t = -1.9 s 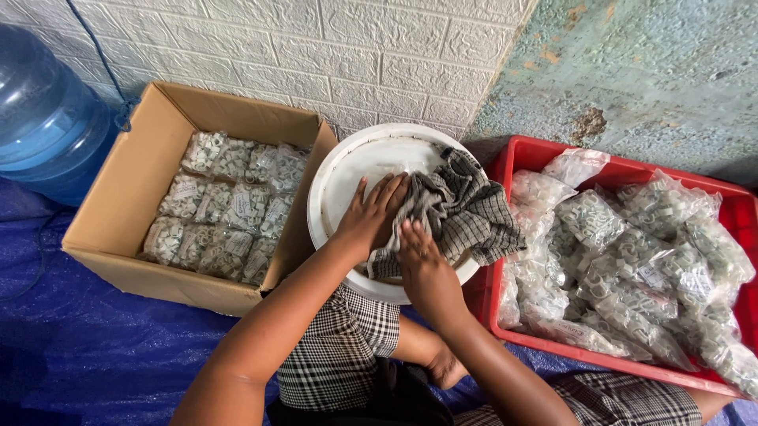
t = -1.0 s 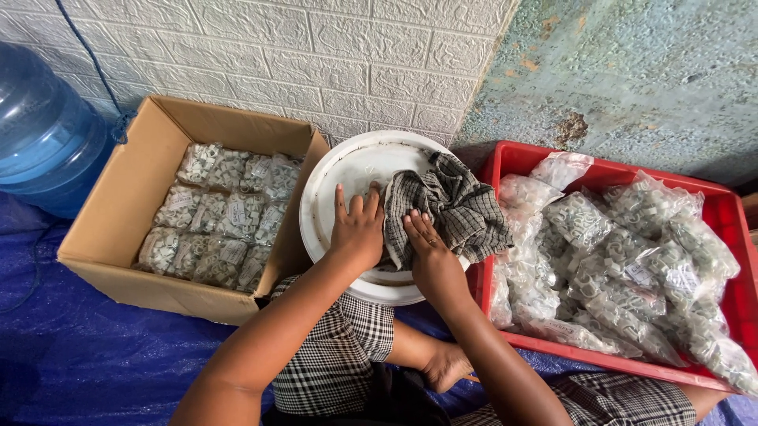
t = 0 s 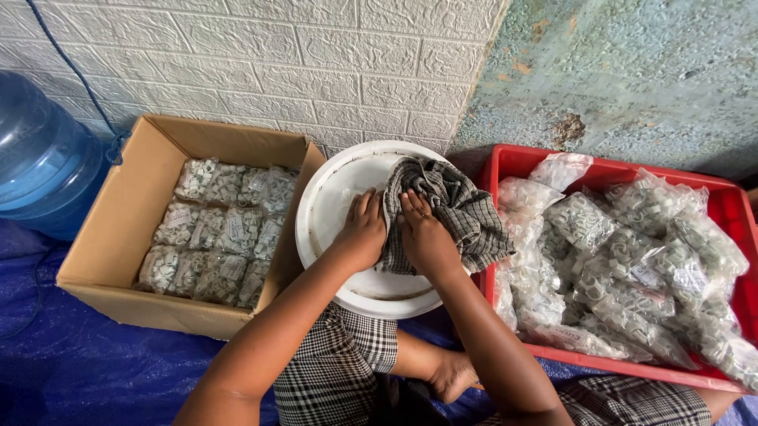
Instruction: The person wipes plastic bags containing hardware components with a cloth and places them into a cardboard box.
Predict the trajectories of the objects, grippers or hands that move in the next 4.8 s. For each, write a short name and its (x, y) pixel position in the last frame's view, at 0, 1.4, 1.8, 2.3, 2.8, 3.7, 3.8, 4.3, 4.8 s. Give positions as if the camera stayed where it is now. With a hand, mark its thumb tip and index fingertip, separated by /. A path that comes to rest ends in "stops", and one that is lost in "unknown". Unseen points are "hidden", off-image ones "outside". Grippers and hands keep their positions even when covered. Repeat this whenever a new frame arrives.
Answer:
left hand: (375, 240)/(381, 203) (378, 251)/(386, 202) (375, 243)/(383, 205) (376, 241)/(386, 205) (376, 241)/(385, 207) (382, 258)/(385, 215) (391, 250)/(381, 232) (389, 242)/(380, 226) (409, 242)/(386, 228)
right hand: (402, 217)/(402, 192) (404, 221)/(407, 197) (402, 228)/(409, 203) (406, 227)/(411, 201) (401, 224)/(411, 200) (410, 233)/(410, 208) (413, 239)/(411, 214) (409, 239)/(405, 215) (415, 229)/(408, 203)

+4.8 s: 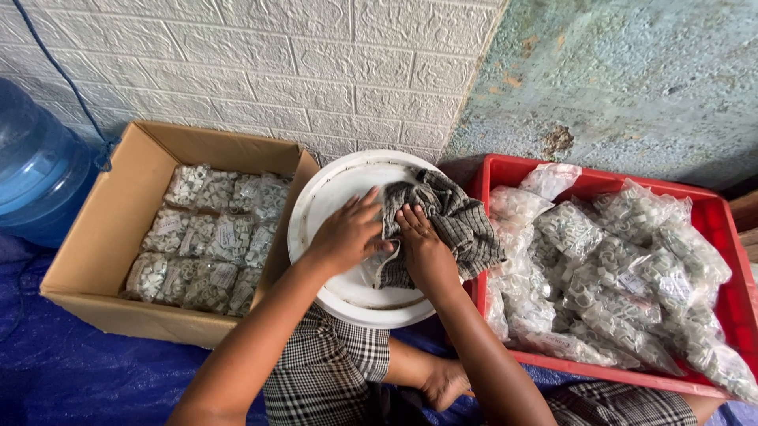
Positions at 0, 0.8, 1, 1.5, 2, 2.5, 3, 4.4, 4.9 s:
left hand: (398, 248)/(376, 234) (399, 234)/(377, 223) (400, 226)/(385, 206) (411, 255)/(386, 203) (411, 254)/(382, 204) (412, 254)/(385, 204) (410, 260)/(388, 191) (406, 244)/(383, 191) (402, 240)/(384, 188)
right hand: (405, 235)/(398, 209) (392, 246)/(395, 217) (397, 241)/(391, 226) (396, 266)/(392, 242) (392, 269)/(393, 231) (395, 235)/(394, 203) (399, 237)/(387, 198) (404, 242)/(395, 198) (413, 258)/(400, 218)

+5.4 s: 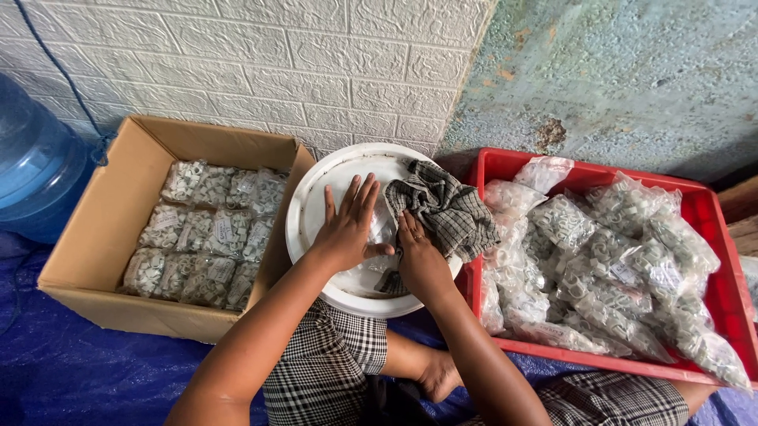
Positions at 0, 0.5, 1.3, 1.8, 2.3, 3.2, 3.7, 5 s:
clear plastic bag of cable clips: (377, 234) (368, 249) hidden hidden (382, 226) (372, 230) (369, 230) (369, 254)
left hand: (398, 250)/(377, 182) (390, 266)/(367, 185) (396, 273)/(378, 181) (401, 276)/(385, 196) (399, 255)/(382, 193) (371, 221)/(346, 190) (370, 214)/(344, 198) (357, 269)/(372, 243)
right hand: (412, 255)/(401, 212) (378, 224)/(368, 201) (380, 204)/(372, 193) (394, 218)/(404, 194) (419, 241)/(417, 222) (380, 230)/(407, 198) (375, 230)/(399, 211) (419, 280)/(380, 244)

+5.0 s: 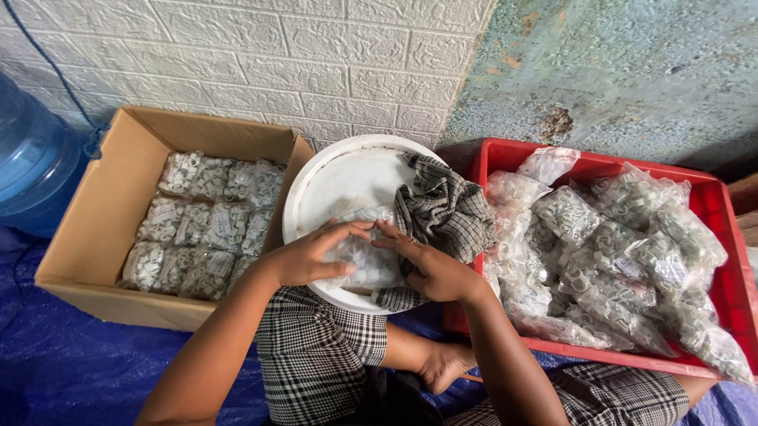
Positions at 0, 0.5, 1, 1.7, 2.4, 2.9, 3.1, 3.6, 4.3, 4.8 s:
grey checkered cloth: (444, 217) (439, 205) (412, 205) (412, 207) (413, 207) (414, 209) (407, 203) stops
clear plastic bag of cable clips: (365, 251) (377, 247) hidden hidden hidden hidden hidden (367, 228) hidden hidden
left hand: (352, 266)/(368, 240) (382, 266)/(359, 214) (377, 264)/(338, 205) (378, 269)/(345, 199) (381, 267)/(349, 199) (373, 257)/(354, 196) (383, 262)/(353, 198) (381, 260)/(355, 193) (382, 260)/(357, 192) (382, 256)/(349, 190)
right hand: (417, 276)/(375, 241) (425, 225)/(422, 213) (358, 232)/(354, 216) (373, 237)/(359, 220) (365, 238)/(364, 236) (376, 247)/(370, 246) (367, 224)/(362, 215) (368, 221)/(364, 194) (372, 222)/(369, 195) (361, 219)/(356, 205)

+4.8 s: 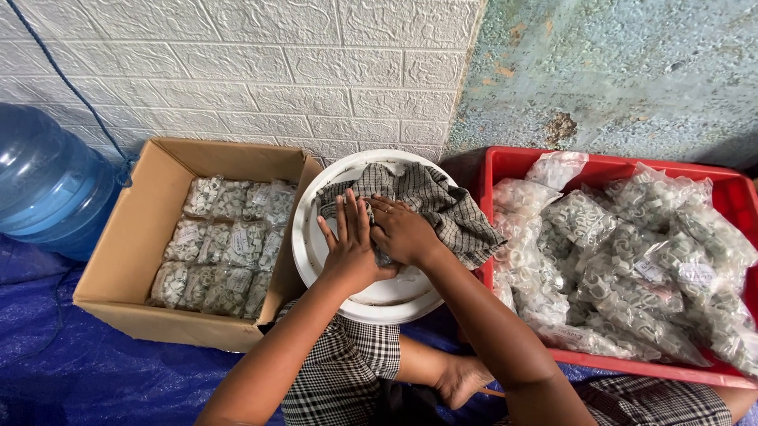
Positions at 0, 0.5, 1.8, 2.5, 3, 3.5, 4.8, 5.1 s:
grey checkered cloth: (419, 211) (419, 209) (423, 213) (427, 217) (433, 218) stops
clear plastic bag of cable clips: hidden (378, 238) hidden hidden hidden hidden hidden (398, 252)
left hand: (394, 264)/(362, 201) (395, 266)/(370, 199) (391, 260)/(370, 198) (403, 292)/(376, 197) (384, 236)/(369, 195) (389, 235)/(373, 196) (402, 226)/(381, 189) (406, 235)/(373, 189)
right hand: (373, 227)/(369, 215) (375, 216)/(375, 205) (382, 236)/(379, 227) (402, 263)/(391, 261) (400, 265)/(396, 273) (400, 258)/(386, 229) (405, 242)/(395, 227) (405, 238)/(391, 214)

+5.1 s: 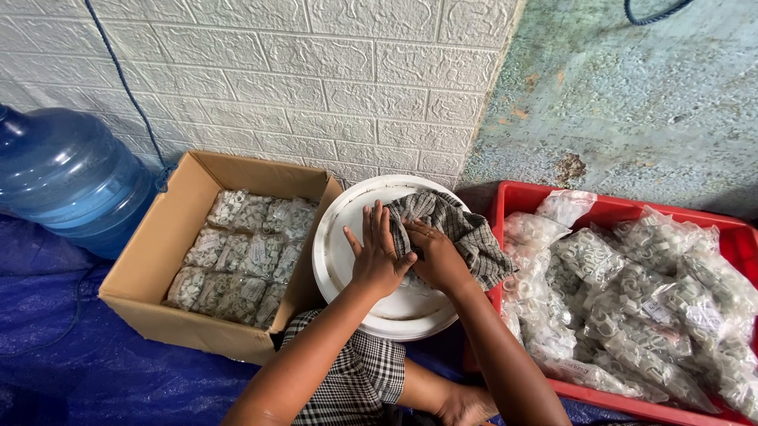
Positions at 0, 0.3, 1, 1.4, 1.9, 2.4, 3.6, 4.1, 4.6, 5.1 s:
grey checkered cloth: (448, 235) (448, 232) (449, 230) (447, 233) (450, 230) (444, 227) (450, 229) (451, 224) (452, 229) (457, 224)
clear plastic bag of cable clips: (410, 270) (410, 270) (414, 274) (417, 274) (417, 272) (413, 270) (411, 266) (410, 264) (408, 250) (403, 252)
left hand: (417, 253)/(386, 209) (420, 252)/(389, 209) (425, 256)/(393, 210) (427, 259)/(397, 211) (426, 258)/(395, 210) (426, 257)/(389, 207) (426, 262)/(392, 211) (430, 283)/(400, 213) stops
right hand: (416, 256)/(403, 233) (415, 249)/(405, 243) (414, 250)/(402, 241) (417, 248)/(394, 233) (415, 247)/(390, 236) (410, 248)/(393, 221) (418, 255)/(402, 228) (399, 231)/(389, 227) (425, 254)/(417, 230) (419, 252)/(403, 223)

